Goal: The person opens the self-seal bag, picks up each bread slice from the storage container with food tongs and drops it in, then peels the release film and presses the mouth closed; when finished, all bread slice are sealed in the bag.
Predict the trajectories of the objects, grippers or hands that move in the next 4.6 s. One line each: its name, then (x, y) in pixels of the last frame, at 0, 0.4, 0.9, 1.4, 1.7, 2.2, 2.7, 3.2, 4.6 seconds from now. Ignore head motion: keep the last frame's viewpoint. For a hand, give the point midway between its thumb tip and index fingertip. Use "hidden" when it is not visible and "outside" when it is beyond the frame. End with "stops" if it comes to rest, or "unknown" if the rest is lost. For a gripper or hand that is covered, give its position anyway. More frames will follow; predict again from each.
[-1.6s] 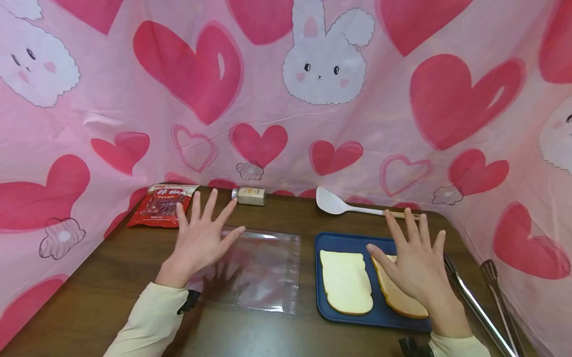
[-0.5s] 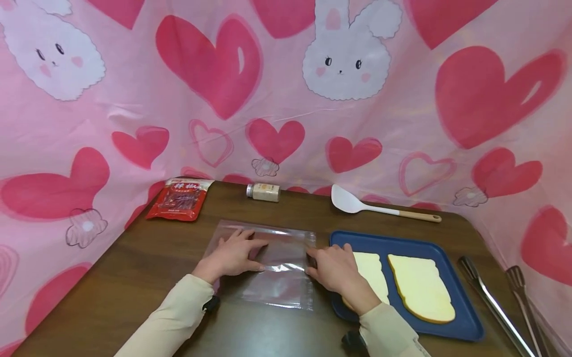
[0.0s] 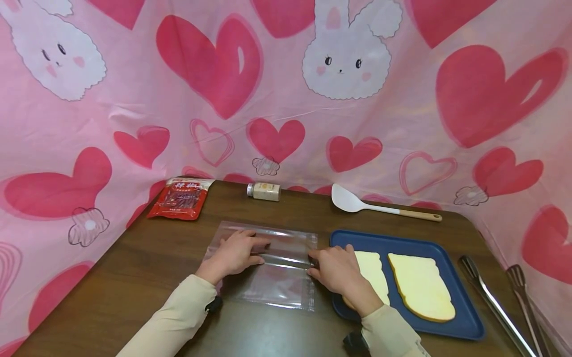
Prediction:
clear plastic self-seal bag: (265, 265) (266, 264) (264, 264) (264, 263) (263, 265) (265, 267) (266, 267) (267, 264) (264, 253)
left hand: (265, 254) (262, 260) (262, 255) (262, 253) (265, 254) (277, 261) (279, 258) (277, 258) (265, 236)

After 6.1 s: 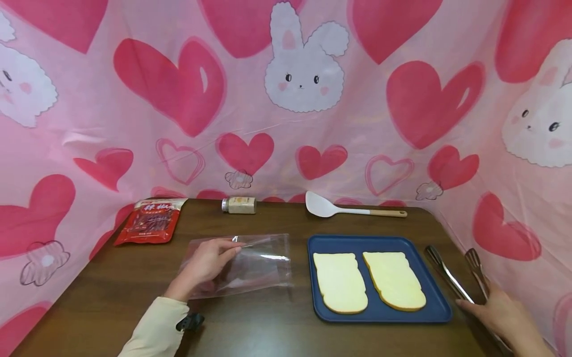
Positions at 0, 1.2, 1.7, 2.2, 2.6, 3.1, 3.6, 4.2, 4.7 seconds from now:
metal food tongs: (477, 300) (393, 317) (369, 335) (373, 328) (376, 322) (374, 319) (369, 319) (367, 303) (350, 277)
slice of white bread: (341, 282) (341, 282) (341, 282) (344, 281) (347, 280) (346, 279) (340, 274) (333, 259) (306, 253)
right hand: (477, 299) (398, 322) (377, 342) unknown

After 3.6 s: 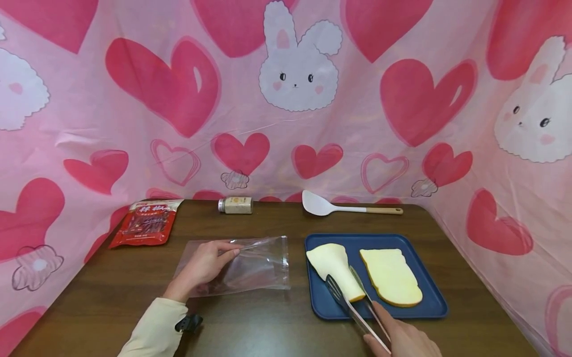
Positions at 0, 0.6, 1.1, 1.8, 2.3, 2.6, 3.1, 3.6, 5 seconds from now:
metal food tongs: (366, 316) (365, 301) (348, 275) (334, 267) (322, 264) (310, 266) (295, 266) (293, 268) (282, 266)
slice of white bread: (336, 272) (331, 258) (305, 252) (289, 260) (276, 264) (263, 269) (250, 270) (249, 270) (245, 264)
left hand: (238, 255) (237, 252) (236, 250) (236, 249) (240, 249) (245, 251) (247, 252) (243, 248) (257, 254)
right hand: (370, 327) (371, 314) (358, 287) (344, 276) (330, 269) (318, 268) (302, 267) (301, 273) (290, 271)

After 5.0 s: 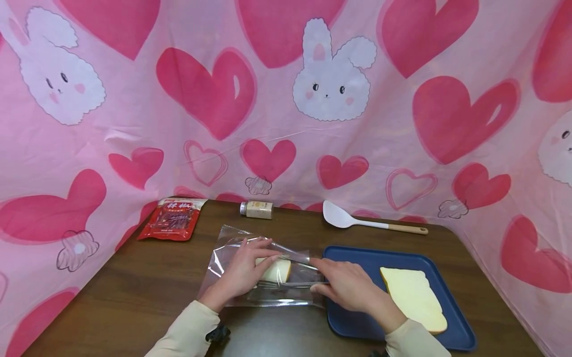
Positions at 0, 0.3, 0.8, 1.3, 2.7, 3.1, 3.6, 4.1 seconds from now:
metal food tongs: (302, 275) (302, 276) (304, 278) (300, 276) (293, 277) stops
slice of white bread: (265, 269) (264, 271) (265, 274) (262, 271) (254, 271) (251, 269) (249, 271) (249, 273)
right hand: (309, 280) (309, 281) (312, 281) (308, 281) (300, 279) (298, 280) stops

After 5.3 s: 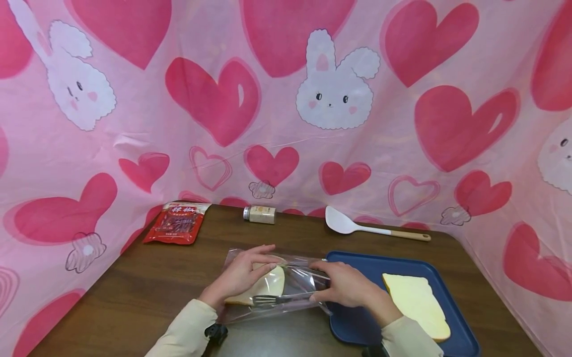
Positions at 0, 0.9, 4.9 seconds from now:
metal food tongs: (299, 282) (312, 285) (439, 349)
left hand: (277, 268) (275, 266) (269, 259)
right hand: (310, 287) (320, 290) outside

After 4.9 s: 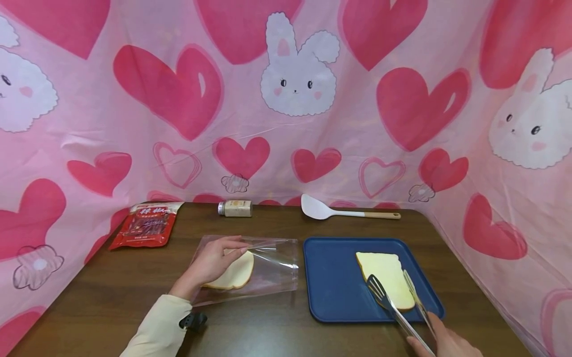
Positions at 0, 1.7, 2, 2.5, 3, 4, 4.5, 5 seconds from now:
metal food tongs: (411, 318) (409, 314) (410, 309) (409, 305) (407, 307) (400, 301) (366, 290) (345, 281)
slice of white bread: (386, 280) (386, 278) (386, 276) (382, 272) (381, 273) (370, 262) (327, 265) (300, 265)
right hand: (424, 336) (426, 333) (428, 329) (422, 323) (419, 324) (412, 322) (379, 305) (356, 291)

